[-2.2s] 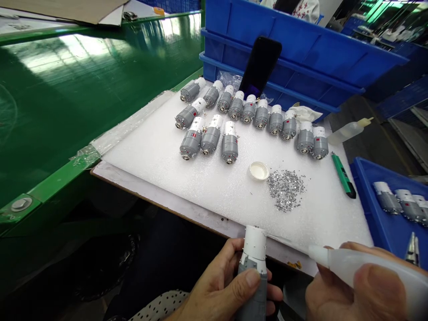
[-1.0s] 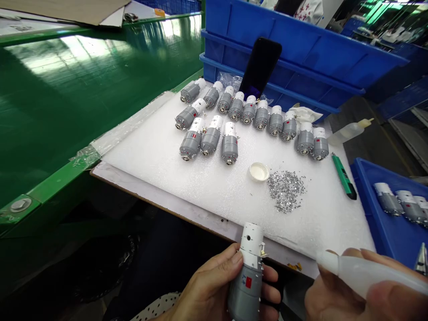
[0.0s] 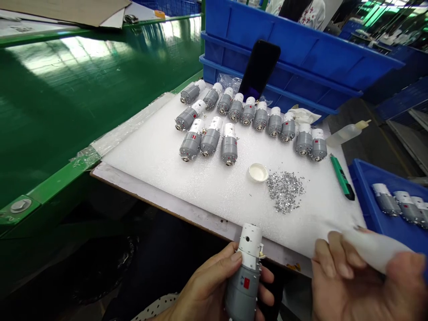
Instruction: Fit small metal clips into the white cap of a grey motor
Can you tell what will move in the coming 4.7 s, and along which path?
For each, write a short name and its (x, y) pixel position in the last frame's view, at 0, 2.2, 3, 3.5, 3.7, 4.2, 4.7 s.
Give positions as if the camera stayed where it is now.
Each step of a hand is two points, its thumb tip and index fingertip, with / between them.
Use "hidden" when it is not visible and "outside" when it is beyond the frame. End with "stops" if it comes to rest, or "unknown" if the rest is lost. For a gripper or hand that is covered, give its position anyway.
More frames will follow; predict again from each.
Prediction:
grey motor with white cap: (245, 272) (231, 263) (229, 267) (230, 261) (230, 262) (230, 262) (232, 272)
translucent glue bottle with long thin nozzle: hidden (277, 294) (334, 264) (314, 277) (305, 283) (282, 299) (316, 286)
black metal tweezers: hidden (264, 248) (312, 234) (291, 241) (283, 244) (261, 252) (279, 239)
left hand: (244, 249)/(259, 259) (240, 243)/(245, 244) (232, 239)/(245, 265) (236, 243)/(243, 244) (237, 244)/(244, 243) (238, 243)/(244, 245) (239, 243)/(249, 278)

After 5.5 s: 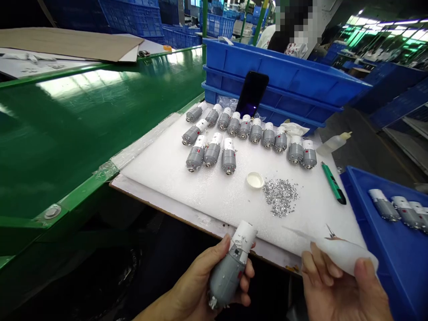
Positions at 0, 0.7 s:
translucent glue bottle with long thin nozzle: (344, 255) (354, 268)
black metal tweezers: (332, 234) (364, 238)
left hand: (233, 234)/(253, 256) (241, 241)/(254, 256)
right hand: (357, 254)/(346, 262) (347, 265)/(348, 261)

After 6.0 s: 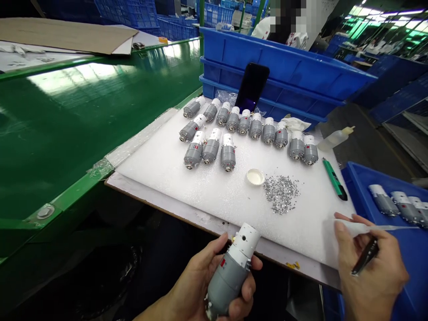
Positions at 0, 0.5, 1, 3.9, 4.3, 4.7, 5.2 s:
grey motor with white cap: (231, 270) (240, 269) (231, 255) (221, 248) (220, 247) (216, 244) (210, 266)
black metal tweezers: hidden hidden (301, 283) hidden (273, 278) (275, 277) (306, 275)
left hand: (231, 235)/(261, 269) (247, 256)/(245, 255) (249, 259)/(233, 245) (233, 255)/(222, 241) (232, 253)/(222, 240) (230, 254)/(220, 241) (221, 287)/(215, 260)

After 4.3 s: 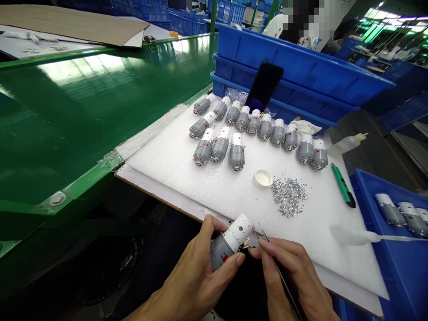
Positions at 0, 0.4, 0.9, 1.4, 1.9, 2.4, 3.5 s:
grey motor with white cap: (227, 244) (224, 241) (218, 263) (219, 249) (221, 250) (223, 249) (234, 250)
black metal tweezers: (282, 278) (285, 277) (319, 278) (310, 284) (285, 281) (283, 279) (358, 253)
left hand: (239, 252)/(228, 238) (239, 252)/(228, 238) (230, 283)/(223, 257) (234, 259)/(222, 245) (233, 259)/(224, 245) (234, 260)/(229, 248) (249, 255)/(240, 244)
right hand: (268, 257)/(260, 244) (269, 261)/(259, 250) (282, 267)/(275, 263) (297, 258)/(271, 250) (260, 247)/(252, 241) (260, 245)/(254, 239) (337, 228)/(353, 242)

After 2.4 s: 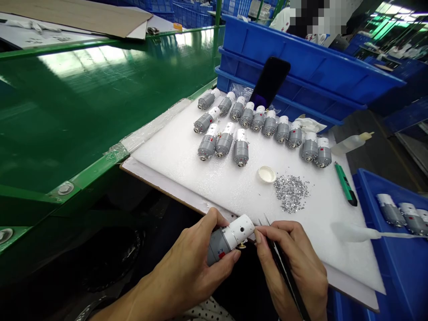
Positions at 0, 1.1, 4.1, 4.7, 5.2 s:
grey motor with white cap: (226, 240) (236, 241) (242, 250) (241, 249) (236, 252)
translucent glue bottle with long thin nozzle: (354, 233) (358, 232) hidden hidden (372, 224)
black metal tweezers: (284, 269) (357, 249) hidden hidden (411, 258)
left hand: (237, 250)/(232, 239) (251, 246)/(242, 236) (262, 250)/(238, 236) (259, 248)/(238, 235) (242, 236)/(241, 239)
right hand: (262, 237)/(257, 231) (337, 224)/(353, 238) unknown

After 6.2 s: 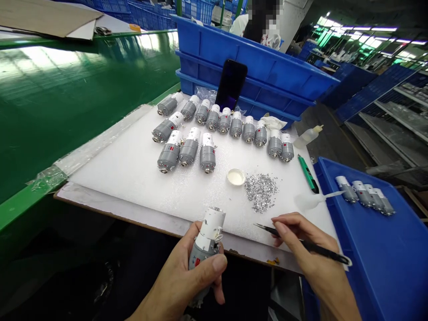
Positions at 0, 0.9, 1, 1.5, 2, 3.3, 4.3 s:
grey motor with white cap: (206, 251) (215, 241) (213, 242) (213, 241) (212, 239) (209, 232) (209, 231)
black metal tweezers: (304, 244) (300, 239) (300, 242) (299, 249) (300, 251) (268, 262) (281, 252)
left hand: (230, 250)/(222, 249) (237, 237)/(229, 242) (236, 238)/(229, 240) (239, 237)/(232, 237) (242, 239)/(233, 237) (228, 219)/(227, 217) (227, 216)/(228, 216)
right hand: (274, 223)/(271, 225) (262, 226)/(261, 227) (262, 228)/(262, 229) (269, 224)/(270, 220) (270, 221)/(270, 220) (249, 247)/(250, 246) (254, 235)/(255, 240)

